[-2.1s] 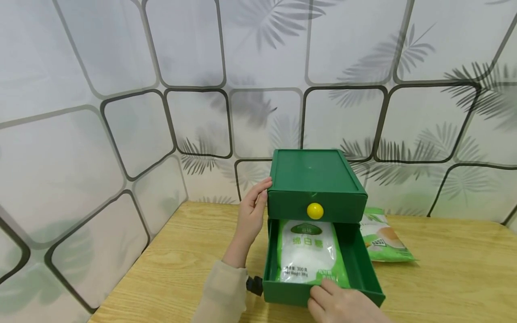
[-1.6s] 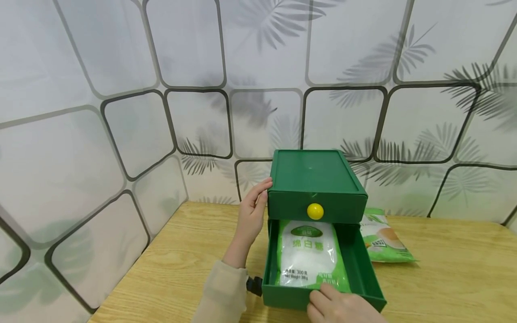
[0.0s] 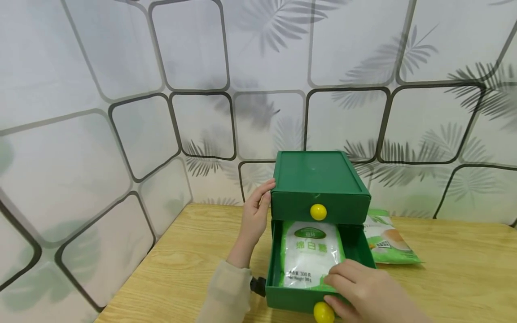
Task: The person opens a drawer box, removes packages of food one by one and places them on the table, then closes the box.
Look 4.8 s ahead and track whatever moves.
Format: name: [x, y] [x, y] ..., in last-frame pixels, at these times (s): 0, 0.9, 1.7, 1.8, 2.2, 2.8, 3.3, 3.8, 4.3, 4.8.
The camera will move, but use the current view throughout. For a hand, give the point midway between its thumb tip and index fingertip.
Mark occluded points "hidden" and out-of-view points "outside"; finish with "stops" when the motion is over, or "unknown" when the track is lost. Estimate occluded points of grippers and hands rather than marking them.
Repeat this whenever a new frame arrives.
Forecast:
right hand: [322, 293] [339, 282] [323, 262] [324, 259] [328, 244] [328, 251] [322, 255] [318, 256] [319, 248] [322, 242]

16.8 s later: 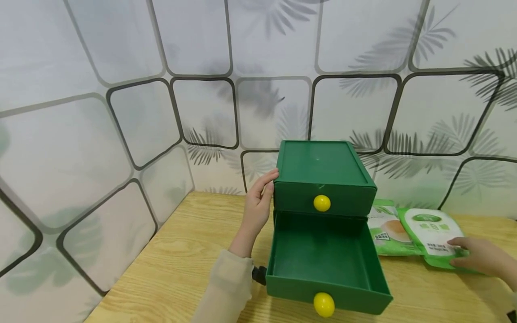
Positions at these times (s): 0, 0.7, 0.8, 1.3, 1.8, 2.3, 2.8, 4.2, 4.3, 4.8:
right hand: [446, 252] [414, 221] [407, 219] [388, 211] [387, 206] [374, 223] [349, 267] [301, 310] [301, 310] [300, 306]

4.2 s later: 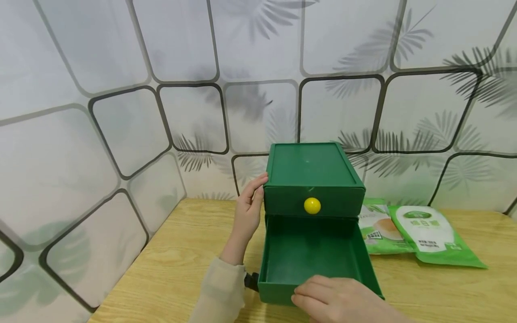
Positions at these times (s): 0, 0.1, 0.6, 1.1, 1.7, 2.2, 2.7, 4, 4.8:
green drawer with yellow knob: [318, 294] [318, 294] [317, 289] [317, 282] [317, 271] [316, 262] [316, 257] [315, 241] [314, 236]
right hand: [293, 315] [293, 315] [292, 310] [293, 307] [297, 293] [308, 275] [310, 268] [311, 252] [309, 248]

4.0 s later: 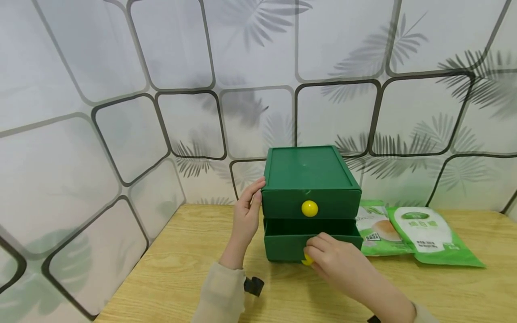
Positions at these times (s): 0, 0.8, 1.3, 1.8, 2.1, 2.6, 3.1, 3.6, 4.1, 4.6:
green drawer with yellow knob: [313, 249] [311, 244] [310, 242] [310, 237] [310, 234] stops
right hand: [308, 260] [306, 255] [305, 251] [305, 246] [304, 243] stops

